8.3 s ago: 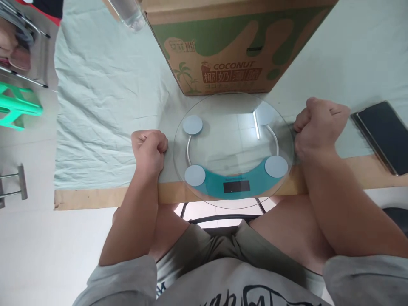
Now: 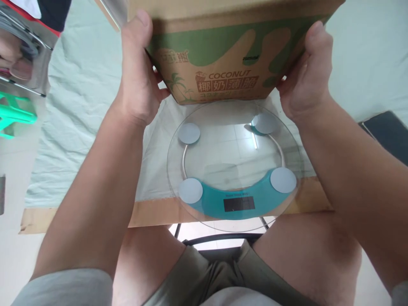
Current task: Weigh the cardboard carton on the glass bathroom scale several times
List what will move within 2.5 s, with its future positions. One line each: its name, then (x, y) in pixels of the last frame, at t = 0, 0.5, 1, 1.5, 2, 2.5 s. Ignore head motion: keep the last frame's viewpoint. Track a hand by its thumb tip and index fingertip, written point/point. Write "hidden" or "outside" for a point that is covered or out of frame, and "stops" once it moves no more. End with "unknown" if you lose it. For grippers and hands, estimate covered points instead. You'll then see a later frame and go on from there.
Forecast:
left hand: (138, 8)/(170, 16) (91, 61)/(122, 76) (168, 149)/(137, 162) (163, 154)/(131, 163) (173, 149)/(136, 158) (174, 149)/(140, 157)
right hand: (296, 27)/(275, 11) (395, 42)/(371, 55) (337, 113)/(364, 137) (314, 114)/(339, 132) (293, 116)/(321, 126) (293, 117)/(320, 126)

